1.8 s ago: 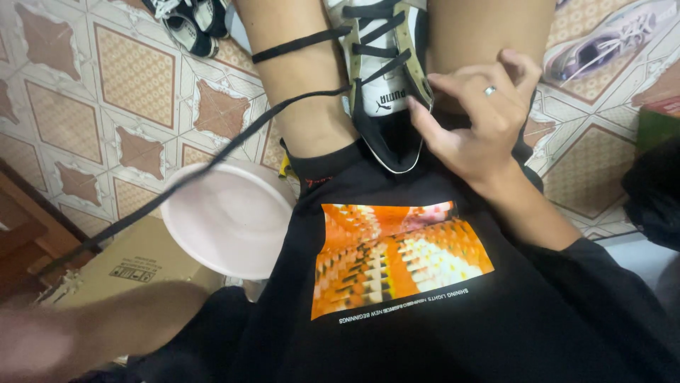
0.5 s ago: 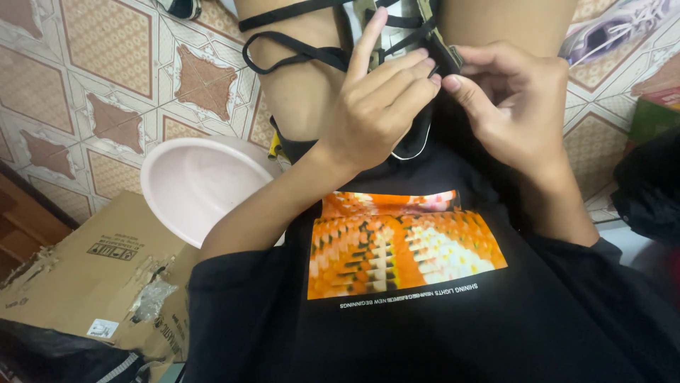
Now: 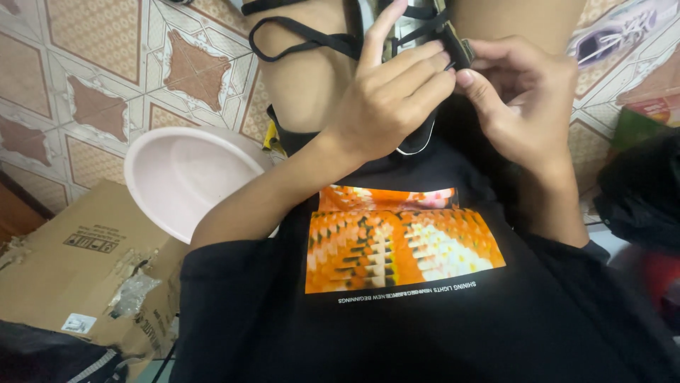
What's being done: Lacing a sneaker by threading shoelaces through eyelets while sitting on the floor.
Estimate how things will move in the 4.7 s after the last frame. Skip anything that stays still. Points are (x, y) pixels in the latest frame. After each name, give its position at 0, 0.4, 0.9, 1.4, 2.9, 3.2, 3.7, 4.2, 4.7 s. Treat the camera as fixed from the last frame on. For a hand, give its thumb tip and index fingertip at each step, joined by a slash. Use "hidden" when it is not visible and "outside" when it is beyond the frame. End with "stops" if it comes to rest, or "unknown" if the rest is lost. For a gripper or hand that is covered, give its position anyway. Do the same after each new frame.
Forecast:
white, black and olive Puma sneaker: (412, 32) (418, 33) (416, 36) (429, 40) (435, 72) (433, 80) (436, 23) (428, 34) (424, 36)
flat black shoelace: (308, 40) (306, 49) (310, 52) (316, 54) (316, 54) (316, 54) (354, 21) (366, 21) (358, 24)
left hand: (452, 72)/(449, 76) (453, 68)/(451, 67) (446, 81)/(448, 79) (446, 72)/(443, 51) (446, 69)/(435, 77) (444, 68)/(439, 71) (446, 88)/(442, 89) (446, 96)/(448, 95) (446, 91)/(452, 89)
right hand: (460, 78)/(468, 49) (462, 77)/(476, 38) (461, 70)/(453, 55) (457, 62)/(458, 56) (476, 74)/(473, 49) (484, 47)/(484, 63) (474, 92)/(481, 56) (470, 103)/(467, 87) (472, 102)/(468, 79)

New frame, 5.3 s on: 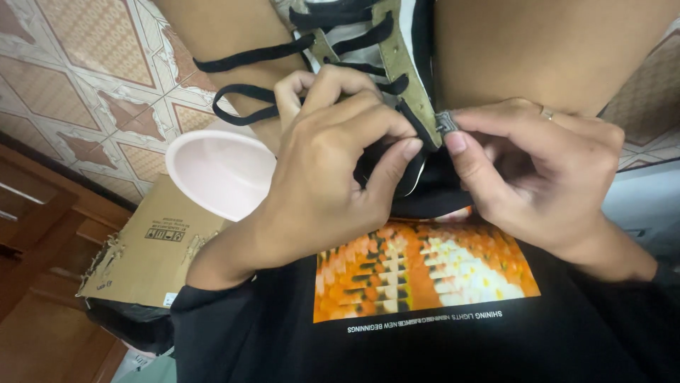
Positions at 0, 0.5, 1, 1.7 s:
white, black and olive Puma sneaker: (377, 64) (377, 64) (382, 72) (379, 81)
flat black shoelace: (260, 94) (256, 100) (261, 107) (258, 123)
left hand: (412, 144)/(407, 147) (419, 138)/(410, 144) (430, 142)/(419, 136) (438, 183)/(428, 143)
right hand: (454, 135)/(458, 118) (462, 132)/(443, 119) (462, 130)/(455, 113) (523, 137)/(510, 134)

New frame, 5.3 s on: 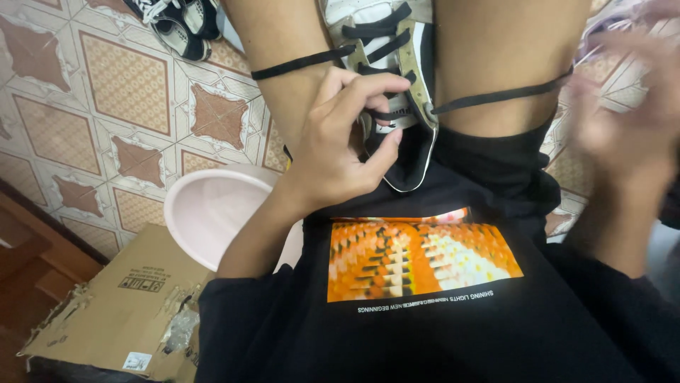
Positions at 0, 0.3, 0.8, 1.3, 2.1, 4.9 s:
flat black shoelace: (467, 102) (378, 48) (377, 74) (381, 74) (392, 48) hidden
left hand: (393, 135)/(403, 88) (378, 126)/(379, 82) (388, 126)/(383, 127) (387, 119)/(383, 125) (423, 112)/(417, 109) unknown
right hand: (586, 73)/(599, 44) (422, 116)/(446, 65) (422, 122)/(432, 96) (482, 106)/(451, 95) (486, 86)/(476, 99) (401, 108)/(412, 40)

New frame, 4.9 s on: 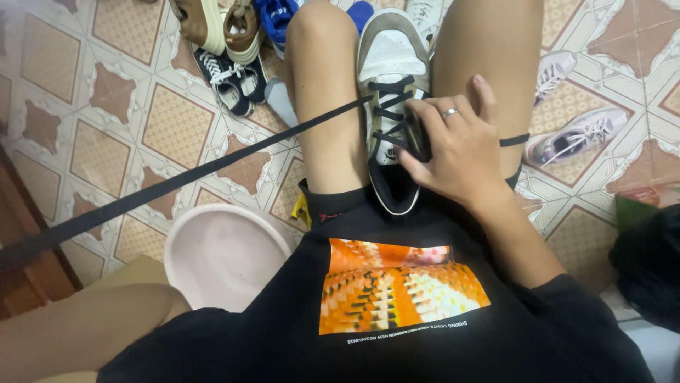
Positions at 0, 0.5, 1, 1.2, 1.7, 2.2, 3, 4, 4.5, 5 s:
white, black and olive Puma sneaker: (391, 115) (393, 115) (397, 113) (403, 118) (412, 122) (411, 117) (411, 111) (383, 109) (379, 113) (371, 114)
flat black shoelace: hidden hidden (320, 151) (401, 112) (413, 115) (413, 114) (414, 114) hidden hidden hidden
right hand: (400, 147)/(412, 98) (416, 154)/(410, 115) (426, 156)/(419, 115) (431, 172)/(429, 125) (430, 164)/(432, 131) (430, 168)/(431, 132) (474, 120)/(472, 116) unknown

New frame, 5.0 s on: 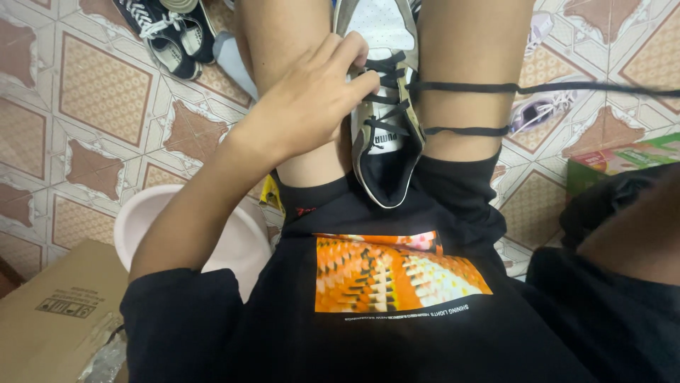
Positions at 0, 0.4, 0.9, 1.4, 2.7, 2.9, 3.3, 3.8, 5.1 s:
white, black and olive Puma sneaker: (386, 98) (391, 95) (387, 99) (381, 101) (377, 109) (381, 103) (387, 97) (389, 93) (397, 90)
flat black shoelace: hidden (389, 78) (385, 92) (376, 95) (372, 101) (376, 101) (362, 102) (350, 107) hidden
left hand: (349, 92)/(363, 83) (357, 94)/(370, 84) (354, 95)/(366, 86) (352, 95)/(361, 90) (352, 113)/(350, 110) (325, 118)/(323, 115) (262, 132)/(257, 128) (71, 198)/(67, 201) unknown

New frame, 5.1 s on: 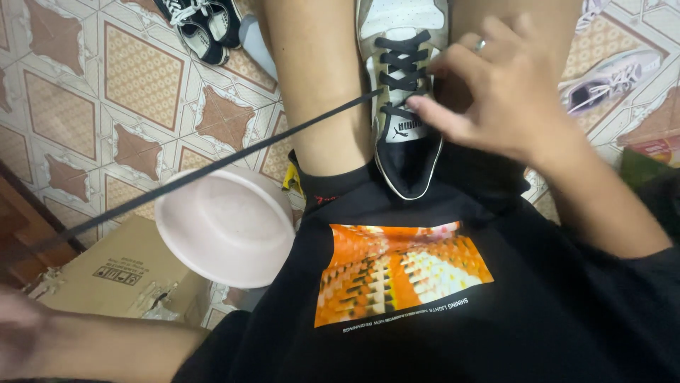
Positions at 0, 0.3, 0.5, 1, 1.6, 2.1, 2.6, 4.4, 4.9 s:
white, black and olive Puma sneaker: (404, 87) (406, 88) (404, 87) (411, 93) (409, 97) (408, 110) (418, 103) (399, 103) (402, 99)
flat black shoelace: hidden (348, 101) (345, 95) (418, 100) (422, 103) (312, 110) (317, 106) hidden hidden
right hand: (418, 91)/(443, 68) (422, 109)/(452, 96) (428, 110)/(447, 98) (444, 109)/(445, 102) (452, 112)/(445, 117) (458, 116)/(446, 111) (451, 101)/(452, 96) unknown

